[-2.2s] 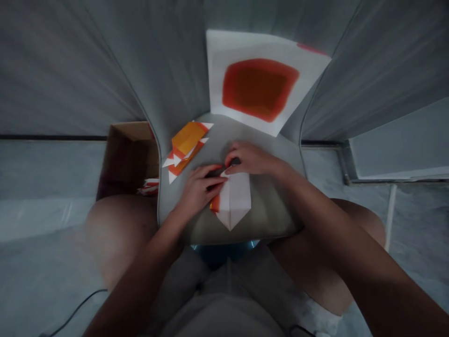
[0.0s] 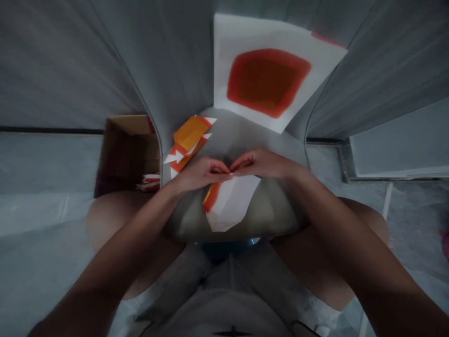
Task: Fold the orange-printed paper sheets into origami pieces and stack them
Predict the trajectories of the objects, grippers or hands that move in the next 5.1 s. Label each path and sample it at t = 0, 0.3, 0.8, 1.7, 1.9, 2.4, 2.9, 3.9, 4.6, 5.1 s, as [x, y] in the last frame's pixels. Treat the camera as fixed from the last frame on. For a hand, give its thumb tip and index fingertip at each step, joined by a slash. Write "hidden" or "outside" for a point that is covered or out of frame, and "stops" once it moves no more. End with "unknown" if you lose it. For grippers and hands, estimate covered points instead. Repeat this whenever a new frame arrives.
orange and white folded origami paper: [230, 199] [230, 198] [232, 196] [227, 197] [226, 197] [231, 201] [232, 198] [238, 191] stops
left hand: [234, 177]/[231, 178] [233, 175]/[230, 178] [231, 174]/[225, 179] [216, 176]/[224, 170] [224, 171]/[224, 174] [224, 178]/[228, 182] [230, 176]/[225, 183] [234, 174]/[228, 181] [233, 161]/[232, 161] [236, 159]/[237, 160]
right hand: [233, 175]/[229, 173] [234, 172]/[226, 168] [233, 170]/[234, 174] [229, 171]/[229, 176] [230, 171]/[228, 174] [237, 175]/[226, 174] [232, 173]/[226, 175] [238, 163]/[234, 161] [247, 176]/[238, 168] [244, 180]/[235, 174]

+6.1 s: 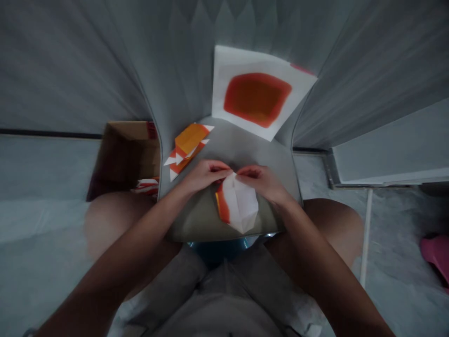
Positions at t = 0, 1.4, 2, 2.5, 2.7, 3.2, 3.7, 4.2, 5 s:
right hand: [235, 176]/[236, 175] [234, 173]/[235, 174] [235, 174]/[234, 175] [235, 178]/[235, 177] [235, 177]/[236, 176] [234, 176]/[236, 179] [233, 174]/[237, 180] [235, 174]/[237, 179] [243, 177]/[238, 164]

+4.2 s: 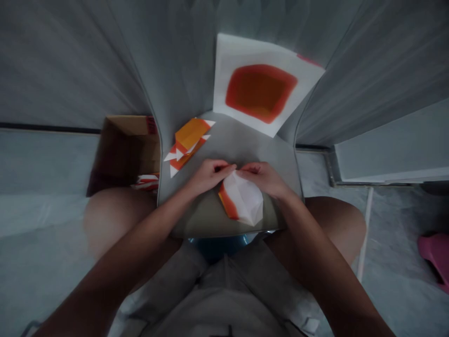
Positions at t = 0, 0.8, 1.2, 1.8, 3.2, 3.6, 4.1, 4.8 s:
orange and white folded origami paper: [241, 197] [239, 195] [242, 192] [229, 201] [227, 214] [227, 211] [228, 204] [234, 209]
left hand: [237, 167]/[230, 176] [236, 165]/[228, 174] [234, 162]/[229, 170] [202, 193]/[197, 187] [205, 228]/[212, 219] [206, 222]/[212, 216] [207, 207]/[210, 196] [221, 216]/[226, 209]
right hand: [236, 171]/[238, 176] [245, 174]/[239, 161] [252, 175]/[245, 159] [253, 209]/[249, 197] [252, 226]/[242, 219] [250, 224]/[242, 217] [247, 205]/[244, 194] [249, 215]/[242, 208]

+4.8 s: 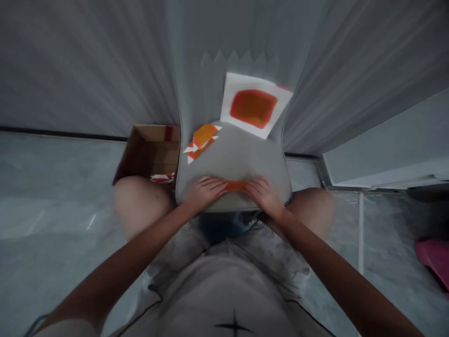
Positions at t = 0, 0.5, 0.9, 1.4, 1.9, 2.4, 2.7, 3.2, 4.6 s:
orange and white folded origami paper: [235, 186] [237, 197] [236, 203] [235, 198] [231, 197] [223, 197] [223, 190] [221, 180] [237, 174]
left hand: [225, 190]/[228, 187] [229, 196]/[232, 197] [231, 202]/[234, 205] [237, 194]/[236, 199] [239, 185]/[237, 188] [242, 175]/[240, 178] [241, 166]/[238, 170] [234, 155]/[231, 163] [236, 179]/[233, 182]
right hand: [246, 191]/[241, 187] [251, 184]/[246, 184] [253, 187]/[252, 187] [252, 181]/[248, 185] [244, 184]/[239, 186] [236, 188]/[232, 190] [235, 179]/[231, 183] [231, 172]/[228, 177] [243, 171]/[242, 180]

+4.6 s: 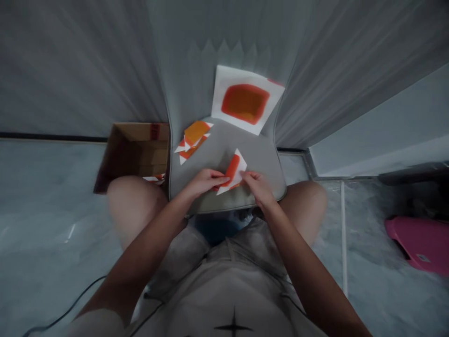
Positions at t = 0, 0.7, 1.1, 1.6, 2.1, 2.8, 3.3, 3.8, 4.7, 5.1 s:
orange and white folded origami paper: [234, 172] [236, 164] [236, 161] [239, 156] [244, 158] [240, 163] [236, 166] [231, 166] [231, 166] [226, 171]
left hand: [233, 178]/[230, 181] [233, 179]/[232, 182] [232, 178]/[230, 179] [233, 174]/[231, 179] [231, 171]/[229, 175] [225, 165]/[225, 174] [219, 157]/[220, 168] [214, 157]/[213, 169] [208, 155]/[213, 160] [200, 162]/[201, 164]
right hand: [240, 169]/[239, 179] [238, 174]/[237, 177] [238, 172]/[238, 173] [237, 169]/[237, 171] [233, 170]/[235, 176] [249, 164]/[247, 168] [254, 160]/[250, 164] [251, 159]/[244, 161] [252, 162]/[246, 165] [248, 166]/[245, 167]

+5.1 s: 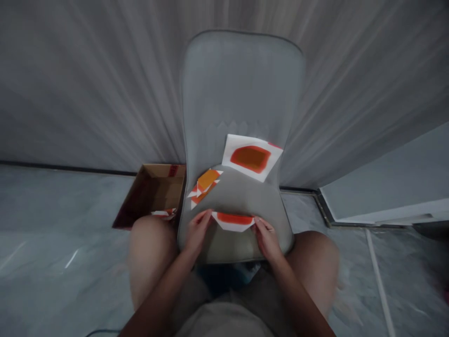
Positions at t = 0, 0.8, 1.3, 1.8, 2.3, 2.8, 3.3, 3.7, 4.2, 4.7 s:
orange and white folded origami paper: [234, 221] [229, 224] [204, 183] stops
flat white sheet with orange print: [250, 158] [250, 158] [250, 158] [250, 158] [250, 158] [250, 158] [250, 158] [250, 158] [248, 156] [249, 148]
left hand: [211, 211]/[212, 210] [205, 229]/[205, 225] [195, 194]/[192, 187] [211, 199]/[208, 183] [212, 200]/[207, 186] [211, 202]/[206, 185] [209, 202]/[206, 186] [204, 200]/[203, 187] [204, 208]/[212, 199] [203, 207]/[209, 198]
right hand: [255, 218]/[252, 217] [250, 224]/[250, 220] [216, 173]/[214, 169] [213, 178]/[210, 172] [205, 187]/[203, 177] [209, 183]/[206, 174] [209, 183]/[206, 173] [249, 150]/[251, 136] [250, 137]/[253, 138] [256, 132]/[255, 134]

